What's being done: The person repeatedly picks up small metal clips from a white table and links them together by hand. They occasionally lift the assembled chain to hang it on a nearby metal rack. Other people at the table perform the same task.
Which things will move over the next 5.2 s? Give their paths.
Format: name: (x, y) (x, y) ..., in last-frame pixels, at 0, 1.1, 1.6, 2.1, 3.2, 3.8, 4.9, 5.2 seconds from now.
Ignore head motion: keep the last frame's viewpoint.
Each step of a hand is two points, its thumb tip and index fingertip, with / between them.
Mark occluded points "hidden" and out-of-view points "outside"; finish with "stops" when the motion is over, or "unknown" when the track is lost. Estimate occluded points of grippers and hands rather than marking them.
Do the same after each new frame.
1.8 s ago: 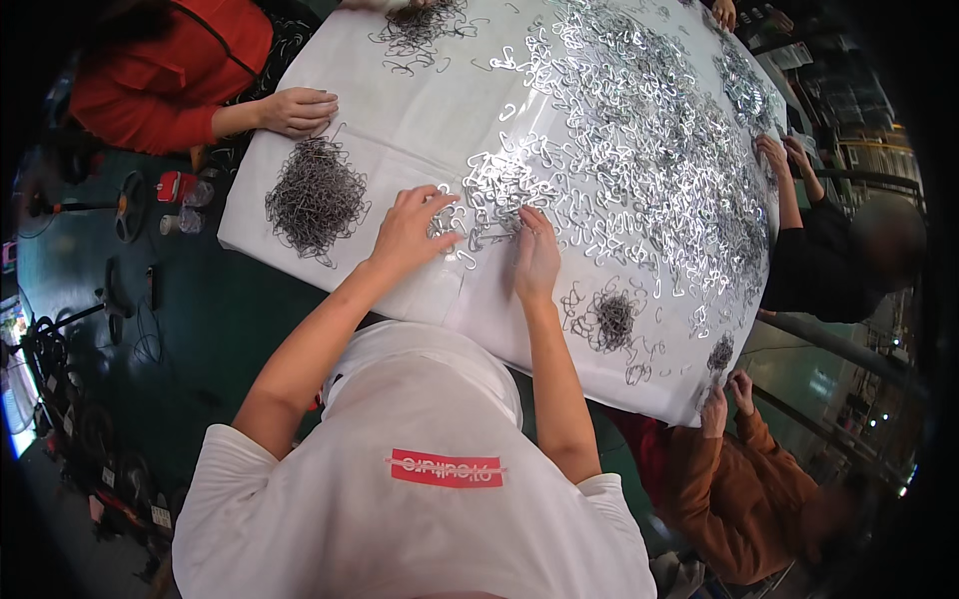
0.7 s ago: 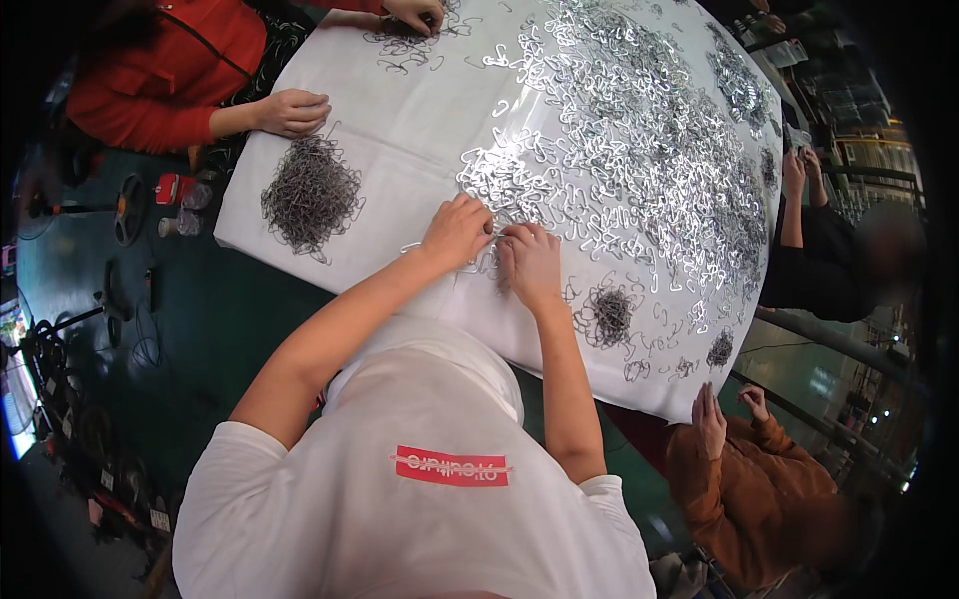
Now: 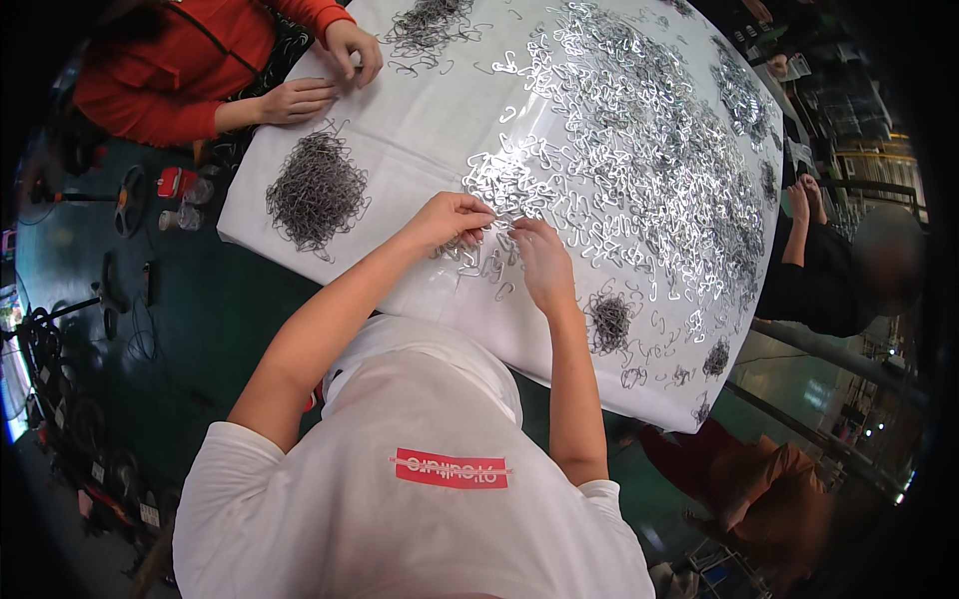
bunch of linked silver hooks: (494, 217) (493, 191) (477, 227) (487, 220) (474, 197) (479, 203) (491, 186) (491, 180)
left hand: (489, 219)/(492, 219) (491, 190)/(492, 194) (469, 232)/(472, 227) (477, 231)/(486, 218) (464, 210)/(471, 198) (470, 211)/(476, 205) (482, 197)/(488, 185) (484, 188)/(495, 179)
right hand: (522, 237)/(514, 233) (501, 232)/(494, 224) (503, 241)/(489, 241) (509, 229)/(493, 236) (524, 212)/(512, 218) (532, 200)/(511, 206) (533, 203)/(511, 206) (524, 203)/(501, 209)

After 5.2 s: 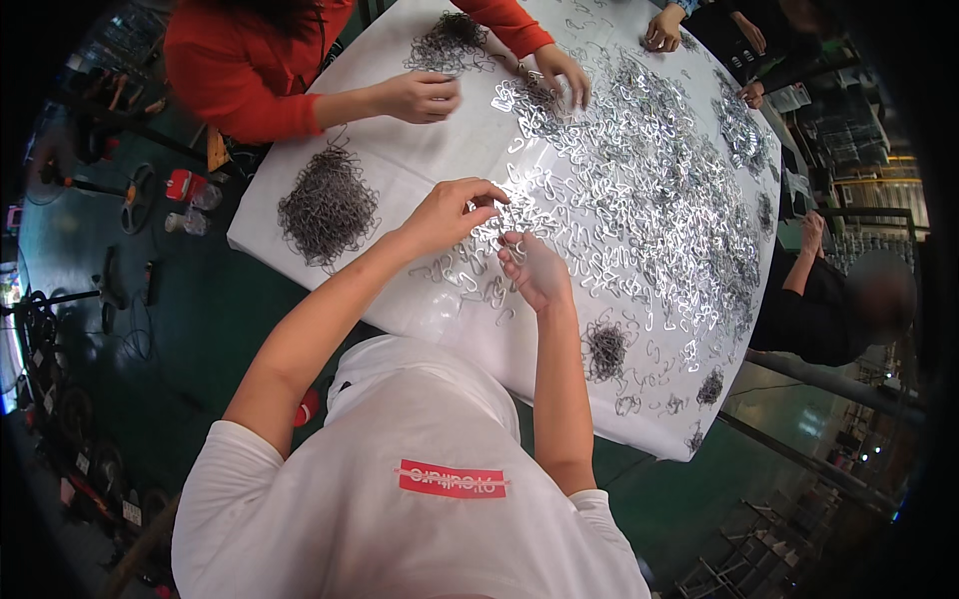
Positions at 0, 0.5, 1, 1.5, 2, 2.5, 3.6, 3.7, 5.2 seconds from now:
bunch of linked silver hooks: (498, 208) (500, 216) (494, 221) (490, 208) (481, 208) (481, 211) (428, 270) (427, 268) (273, 260)
left hand: (491, 216)/(502, 207) (490, 222)/(497, 212) (489, 226)/(490, 218) (481, 215)/(486, 206) (474, 214)/(480, 208) (474, 216)/(480, 209) (423, 272)/(424, 264) (420, 271)/(422, 263) (268, 267)/(270, 258)
right hand: (527, 232)/(505, 237) (524, 229)/(505, 242) (523, 226)/(500, 233) (525, 239)/(502, 243) (518, 238)/(495, 242) (515, 237)/(497, 243) (471, 283)/(459, 289) (467, 285)/(454, 292) (332, 232)/(338, 176)

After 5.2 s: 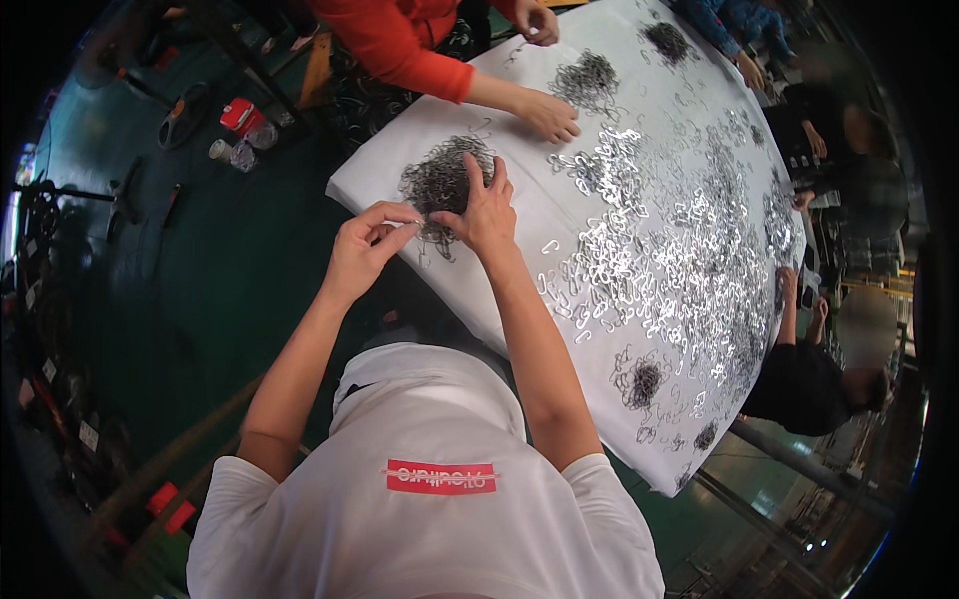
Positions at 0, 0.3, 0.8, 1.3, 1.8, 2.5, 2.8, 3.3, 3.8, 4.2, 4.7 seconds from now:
bunch of linked silver hooks: (420, 225) (392, 263) (394, 267) (396, 283) (401, 297) (412, 302) (420, 306) (456, 333) (502, 356) (548, 351) (543, 320)
tangled pile of dark wire hooks: (448, 181) (452, 188) (471, 181) stops
thin dark wire hook: hidden hidden hidden hidden hidden (479, 228) (469, 271) (471, 324) hidden hidden hidden
left hand: (412, 230)/(417, 222) (380, 261)/(385, 253) (382, 270)/(386, 260) (386, 285)/(389, 275) (392, 295)/(396, 285) (404, 303)/(409, 294) (414, 304)/(419, 296) (442, 330)/(451, 322) (505, 285)/(514, 276) (539, 245)/(556, 240) (555, 257)/(562, 253)
right hand: (448, 214)/(474, 165) (480, 199)/(484, 163) (473, 214)/(474, 186) (474, 228)/(476, 208) (489, 258)/(492, 248) (464, 242)/(471, 240) (462, 278)/(464, 277) (469, 330)/(470, 326) (514, 362)/(519, 363) (545, 358)/(550, 358) (544, 322)/(548, 321)

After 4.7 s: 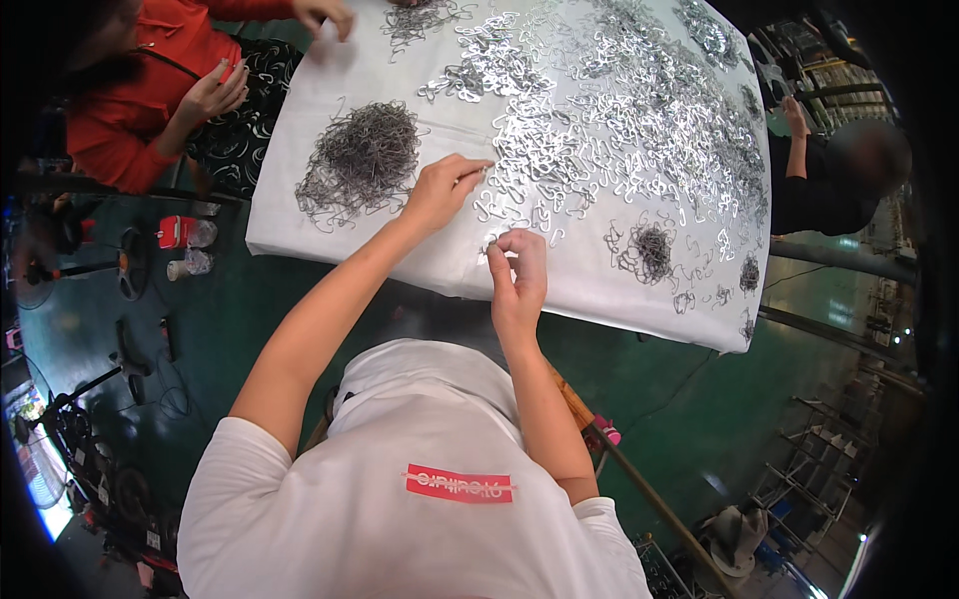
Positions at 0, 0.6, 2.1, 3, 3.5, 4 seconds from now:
bunch of linked silver hooks: (489, 249) (415, 223) (496, 222) (483, 236) (422, 224) (318, 248)
left hand: (477, 178)/(483, 170) (385, 217)/(387, 205) (464, 208)/(465, 200) (471, 192)/(472, 184) (412, 205)/(412, 193) (307, 251)/(301, 238)
right hand: (491, 249)/(494, 246) (436, 221)/(440, 213) (516, 224)/(519, 224) (501, 228)/(504, 230) (448, 220)/(448, 217) (427, 184)/(433, 179)

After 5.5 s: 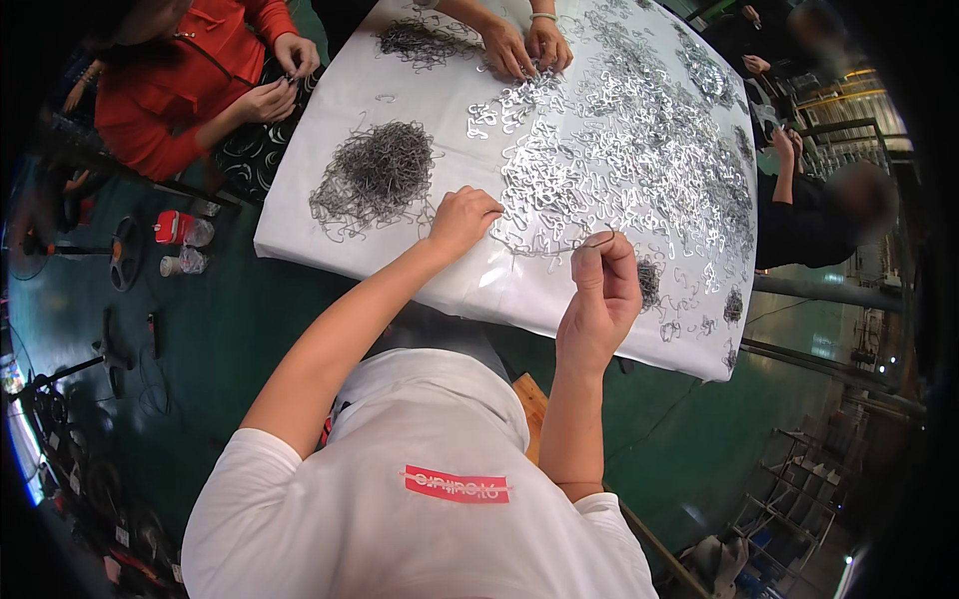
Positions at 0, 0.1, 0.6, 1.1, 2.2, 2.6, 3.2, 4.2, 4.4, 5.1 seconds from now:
bunch of linked silver hooks: (542, 249) (554, 247) (577, 244) (544, 205) (326, 203) (421, 210) (522, 224) (520, 369) (495, 359) (419, 340)
thin dark wire hook: hidden hidden hidden hidden (461, 204) (488, 189) (551, 177) hidden hidden hidden
flat silver hook: hidden hidden hidden hidden hidden hidden hidden (511, 250) (493, 294) hidden
left hand: (496, 215)/(498, 208) (502, 216)/(505, 208) (503, 207)/(511, 195) (552, 182)/(552, 176) (322, 210)/(316, 197) (414, 216)/(411, 199) (502, 233)/(505, 216) (498, 255)/(500, 250) (481, 300)/(481, 291) (408, 345)/(406, 338)
right hand: (581, 250)/(588, 255) (590, 250)/(596, 252) (591, 248)/(598, 251) (541, 214)/(545, 215) (465, 208)/(471, 204) (493, 201)/(491, 196) (535, 218)/(542, 213) (527, 381)/(540, 382) (498, 370)/(510, 371) (449, 317)/(453, 306)

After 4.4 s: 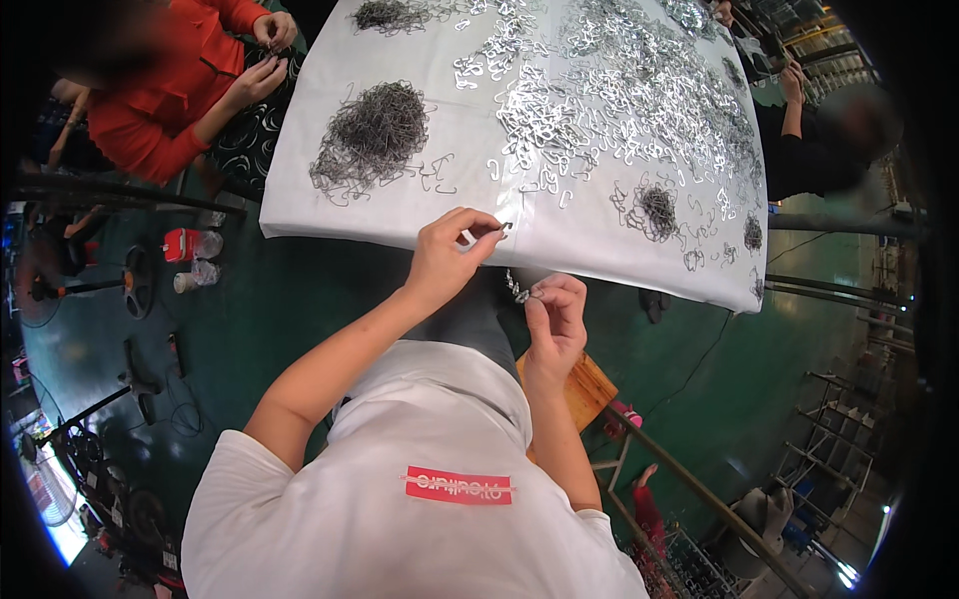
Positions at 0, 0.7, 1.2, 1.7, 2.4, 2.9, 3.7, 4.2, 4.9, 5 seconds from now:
bunch of linked silver hooks: (517, 289) (434, 279) (429, 271) (445, 282) (473, 283) (481, 276) (462, 280) (454, 265) stops
thin dark wire hook: hidden hidden (453, 161) (472, 239) (479, 275) hidden hidden hidden hidden hidden
flat silver hook: hidden hidden hidden hidden hidden (502, 168) (472, 194) (450, 260) hidden hidden
left hand: (495, 235)/(493, 227) (424, 286)/(421, 278) (428, 284)/(424, 276) (438, 288)/(434, 283) (460, 286)/(460, 274) (494, 176)/(500, 171) (469, 201)/(469, 194) (441, 270)/(436, 261) stops
right hand: (523, 302)/(535, 299) (464, 259)/(467, 248) (460, 165)/(459, 161) (477, 250)/(476, 248) (480, 281)/(480, 276) (477, 288)/(479, 283) (460, 289)/(462, 283) (453, 277)/(458, 272) (451, 158)/(451, 151) (454, 163)/(455, 156)

